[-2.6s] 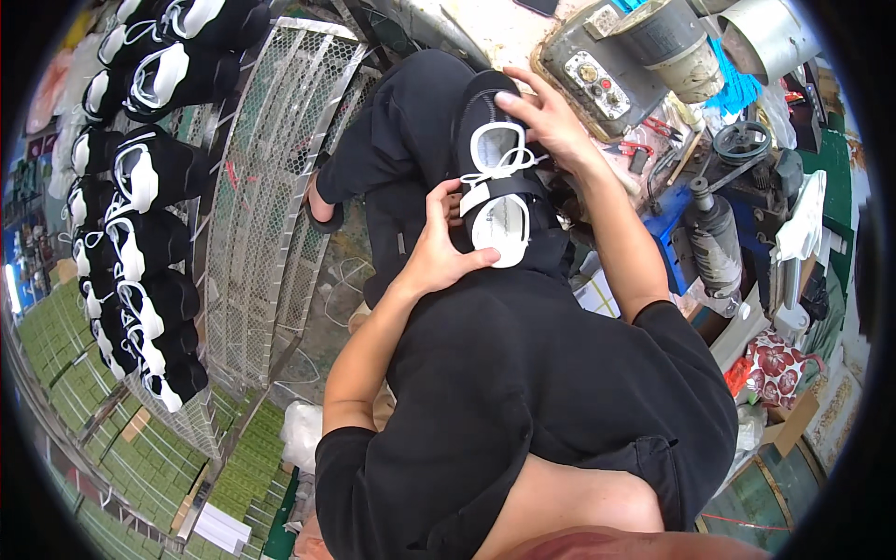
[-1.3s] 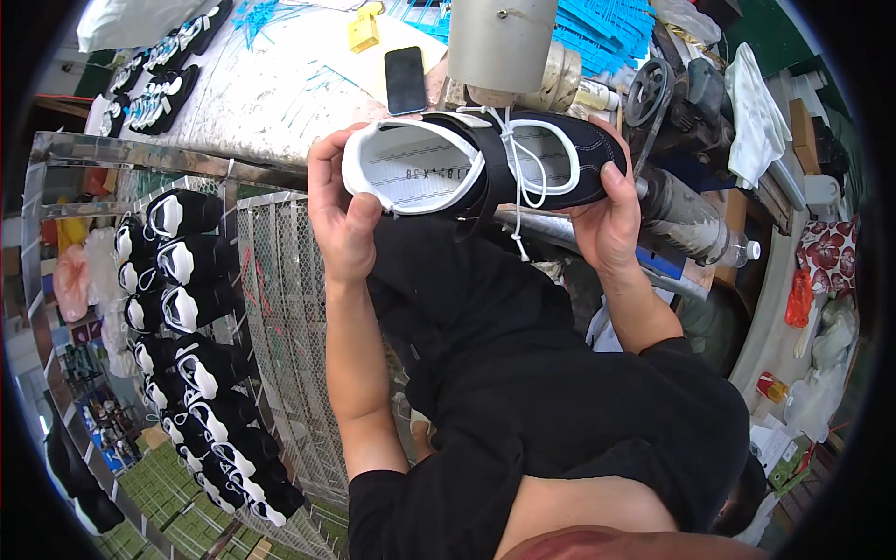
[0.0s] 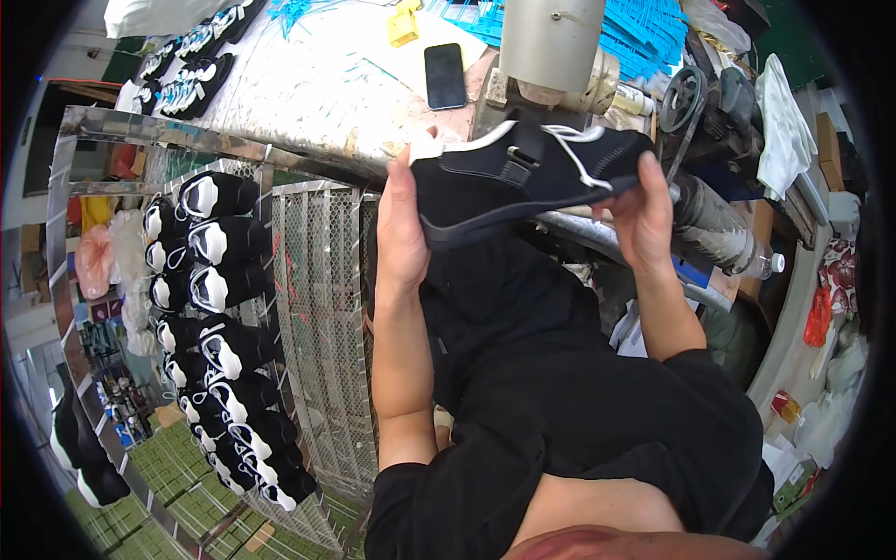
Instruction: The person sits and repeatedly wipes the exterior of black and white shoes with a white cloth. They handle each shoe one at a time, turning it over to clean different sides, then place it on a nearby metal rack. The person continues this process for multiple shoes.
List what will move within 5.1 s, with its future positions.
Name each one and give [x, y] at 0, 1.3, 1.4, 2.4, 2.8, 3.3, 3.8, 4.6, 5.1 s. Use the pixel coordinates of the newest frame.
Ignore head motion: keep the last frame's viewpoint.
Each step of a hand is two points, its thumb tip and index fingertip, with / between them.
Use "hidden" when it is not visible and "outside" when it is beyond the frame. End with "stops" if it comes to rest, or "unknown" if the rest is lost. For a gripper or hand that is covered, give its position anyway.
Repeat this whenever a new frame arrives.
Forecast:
black shoe with white trim and laces: [529, 175] [619, 183] [619, 183] [495, 231] [470, 299] [479, 299] [487, 301] [487, 296] [369, 380]
small dark gray cleaning block: hidden hidden hidden hidden [602, 190] [616, 192] [444, 265] [434, 215] [429, 189]
left hand: [391, 160]/[437, 133] [489, 173]/[495, 128] [488, 180]/[494, 130] [441, 339]/[429, 268] [456, 278]/[429, 226] [446, 277]/[420, 240] [455, 275]/[429, 239] [457, 274]/[427, 245] [401, 434]/[352, 413]
right hand: [647, 154]/[620, 145] [698, 260]/[750, 191] [694, 257]/[747, 191] [549, 189]/[547, 127] [486, 250]/[476, 218] [598, 191]/[609, 184] [466, 256]/[462, 245] [445, 203]/[439, 206] [441, 170]/[434, 173]

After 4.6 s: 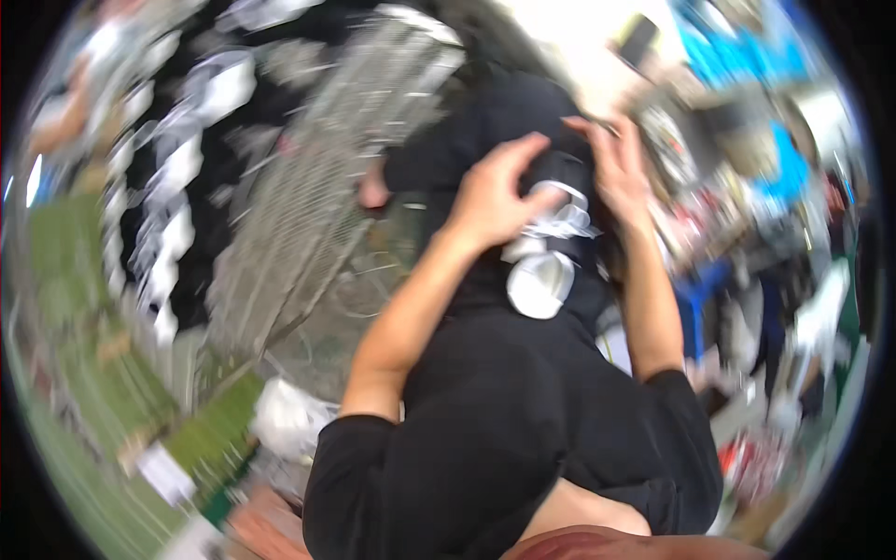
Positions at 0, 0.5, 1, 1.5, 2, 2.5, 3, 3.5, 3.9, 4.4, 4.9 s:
black shoe with white trim and laces: [549, 231] [373, 222] [142, 298] [118, 296] stops
black shoe with white trim and laces: hidden hidden hidden hidden hidden [558, 85] [543, 229] [543, 229] [544, 230] [554, 229] [556, 230]
small dark gray cleaning block: [589, 124] [594, 102] [572, 140] [565, 128] hidden hidden hidden hidden hidden hidden hidden
left hand: [547, 189]/[540, 141] [367, 310]/[320, 249] [136, 322]/[139, 311] [114, 301]/[100, 304] unknown
right hand: [597, 124]/[581, 122] [604, 100]/[590, 97] [583, 122]/[576, 123] [560, 128]/[559, 113] [564, 161]/[562, 181] [653, 163]/[629, 134] [580, 207]/[581, 176] [570, 249]/[571, 236] [563, 233]/[561, 215] [569, 233]/[569, 221] [586, 236]/[598, 192]

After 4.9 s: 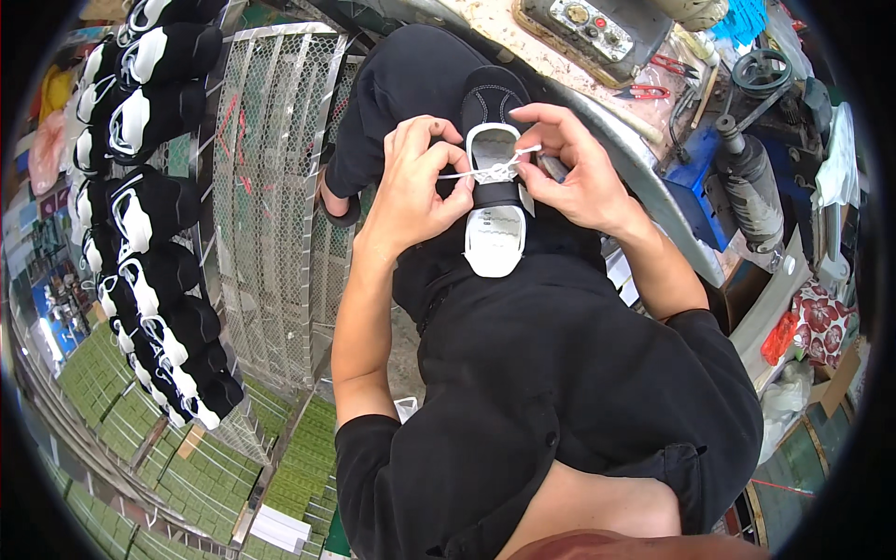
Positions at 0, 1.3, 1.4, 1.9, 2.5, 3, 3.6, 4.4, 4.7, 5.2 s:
black shoe with white trim and laces: [494, 175] [578, 111] [593, 91] [598, 25] [622, 31] [643, 51] [718, 88] [725, 90] [719, 90] [623, 84]
left hand: [463, 183]/[457, 171] [510, 254]/[475, 111] [515, 226]/[480, 79] [419, 49]/[448, 6] outside outside/[548, 9] outside/[660, 21] outside outside [541, 134]/outside
right hand: [526, 169]/[514, 117] [676, 77]/[638, 77] [699, 75]/[662, 69] [721, 42]/[714, 16] [757, 83]/[740, 40] [773, 126]/[759, 82] [795, 209]/[788, 157] [762, 183]/[812, 169] [751, 171]/[807, 153] [684, 140]/[741, 102]

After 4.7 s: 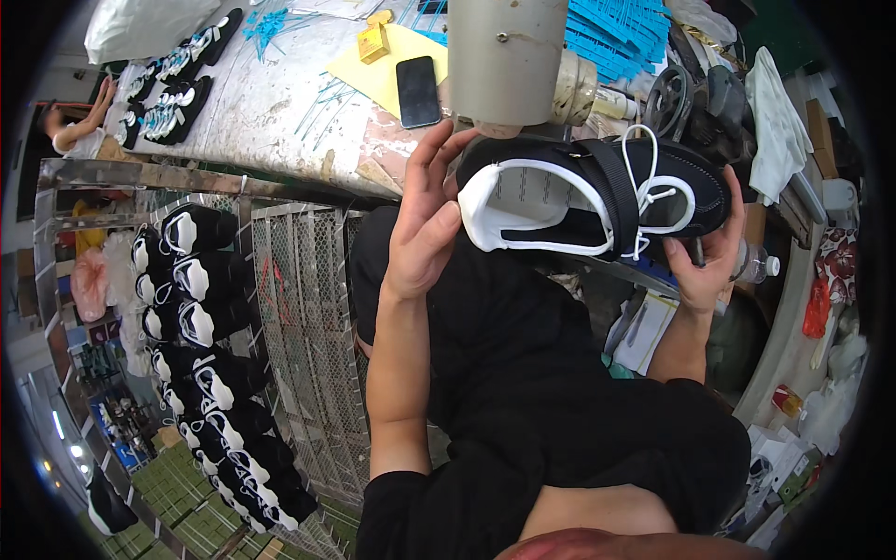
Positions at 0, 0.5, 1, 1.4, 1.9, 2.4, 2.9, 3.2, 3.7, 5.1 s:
black shoe with white trim and laces: [595, 196] [514, 239] [473, 284] [477, 288] [435, 377] [427, 380] [426, 381] [433, 370] [460, 339] [490, 419]
small dark gray cleaning block: [696, 252] hidden hidden hidden [485, 319] [453, 360] [444, 362] [444, 336] [432, 251] [541, 341]
left hand: [455, 208]/[448, 122] [444, 327]/[366, 213] [426, 365]/[411, 355] [429, 338]/[385, 290] [417, 394]/[382, 337] [422, 392]/[377, 336] [428, 387]/[379, 331] [422, 375]/[379, 320] [436, 333]/[397, 320] [514, 367]/[519, 367]
right hand: [668, 234]/[728, 168] [603, 236]/[642, 170] [557, 239]/[576, 172] [549, 271]/[568, 207] [489, 328]/[466, 297] [457, 363]/[447, 357] [451, 364]/[445, 357] [441, 340]/[437, 331] [426, 255]/[427, 249] [543, 348]/[534, 338]

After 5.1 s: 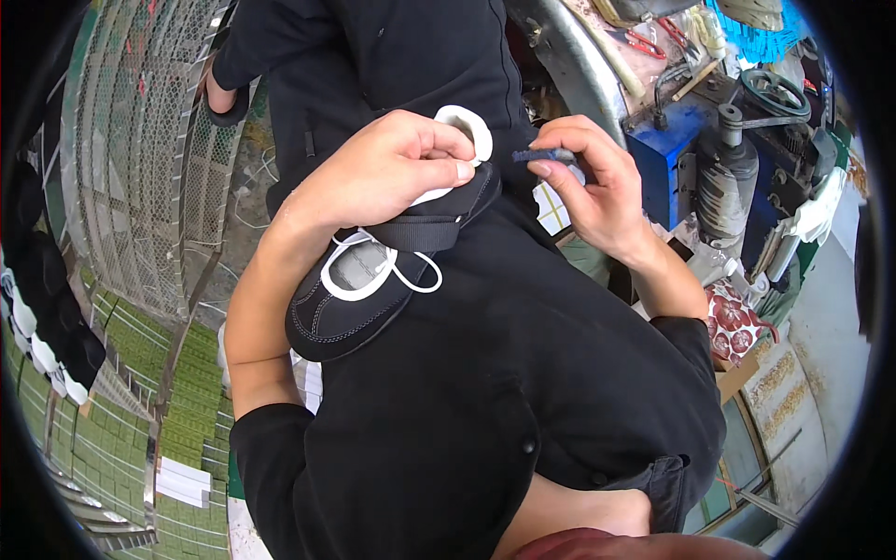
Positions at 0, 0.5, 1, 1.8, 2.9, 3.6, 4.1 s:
black shoe with white trim and laces: [392, 245] [402, 256] [396, 250] [403, 253] [399, 252] [416, 56] [489, 1]
small dark gray cleaning block: [543, 157] [502, 203] [514, 183] [501, 200] hidden hidden hidden
left hand: [473, 173]/[473, 177] [479, 184]/[479, 186] [468, 176]/[476, 179] [472, 179]/[477, 178] [465, 173]/[471, 171] [367, 109]/[412, 23] [429, 218]/[452, 192]
right hand: [534, 168]/[538, 146] [523, 208]/[503, 180] [529, 183]/[502, 163] [523, 197]/[496, 172] [523, 185]/[493, 158] [538, 32]/[459, 76] [555, 37]/outside

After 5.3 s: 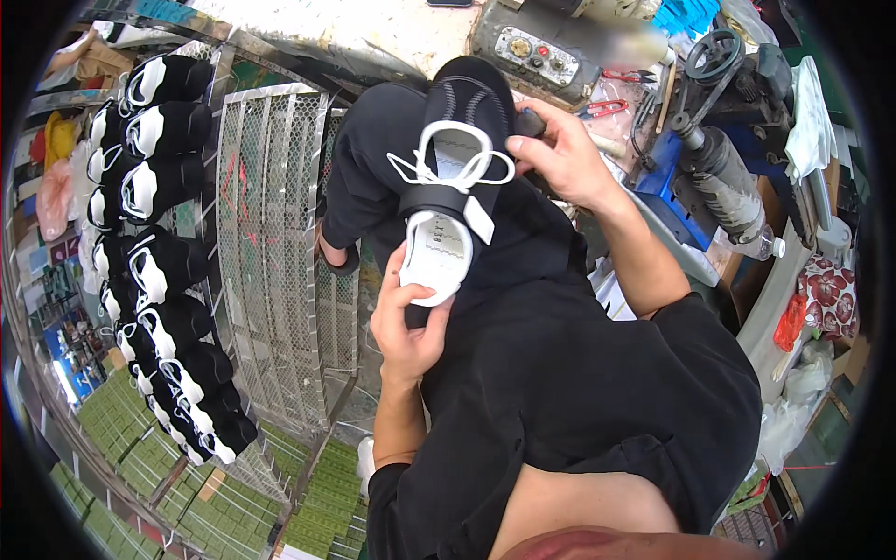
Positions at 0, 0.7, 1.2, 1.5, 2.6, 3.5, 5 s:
black shoe with white trim and laces: [455, 182] [475, 200] [469, 223] [321, 294] hidden hidden hidden
black shoe with white trim and laces: hidden hidden hidden hidden hidden [418, 184] [471, 202]
small dark gray cleaning block: [529, 125] [483, 131] [451, 137] [435, 140] hidden [525, 147] hidden
left hand: [447, 296]/[424, 287] [436, 297]/[443, 294] [453, 306]/[464, 295] [340, 351]/[330, 375] [104, 479]/[105, 523] [399, 303]/[354, 337] [428, 242]/[387, 214]
right hand: [503, 138]/[498, 123] [559, 90]/[507, 97] [559, 83]/[492, 103] [447, 114]/[418, 123] [416, 140]/[406, 149] [541, 87]/[474, 79] [519, 237]/[530, 152]

